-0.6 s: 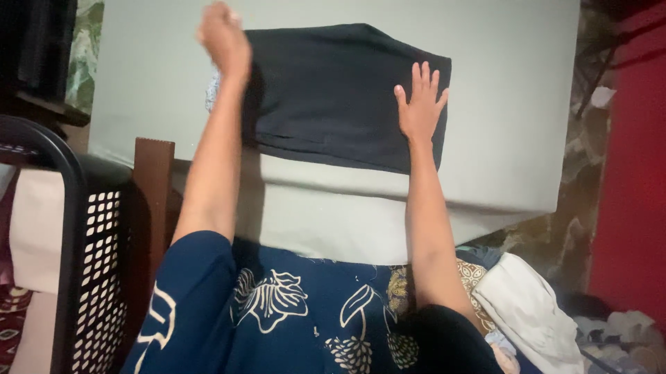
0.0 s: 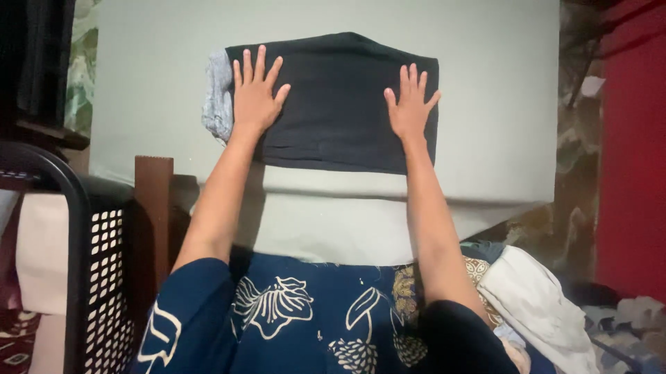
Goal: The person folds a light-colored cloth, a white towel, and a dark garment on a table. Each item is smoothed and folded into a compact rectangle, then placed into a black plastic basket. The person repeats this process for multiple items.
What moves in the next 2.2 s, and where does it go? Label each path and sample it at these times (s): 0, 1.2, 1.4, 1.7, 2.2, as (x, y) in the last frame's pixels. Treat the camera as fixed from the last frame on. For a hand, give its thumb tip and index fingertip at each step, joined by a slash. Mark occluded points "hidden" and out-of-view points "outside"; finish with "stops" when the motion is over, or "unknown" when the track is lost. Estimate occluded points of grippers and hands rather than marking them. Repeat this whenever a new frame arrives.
left hand: (289, 84)/(281, 55) (283, 87)/(276, 60) (291, 91)/(281, 64) (300, 126)/(292, 97) (275, 128)/(266, 100)
right hand: (386, 88)/(404, 66) (365, 131)/(380, 104) (388, 129)/(405, 107) (390, 130)/(407, 107) (381, 147)/(396, 121)

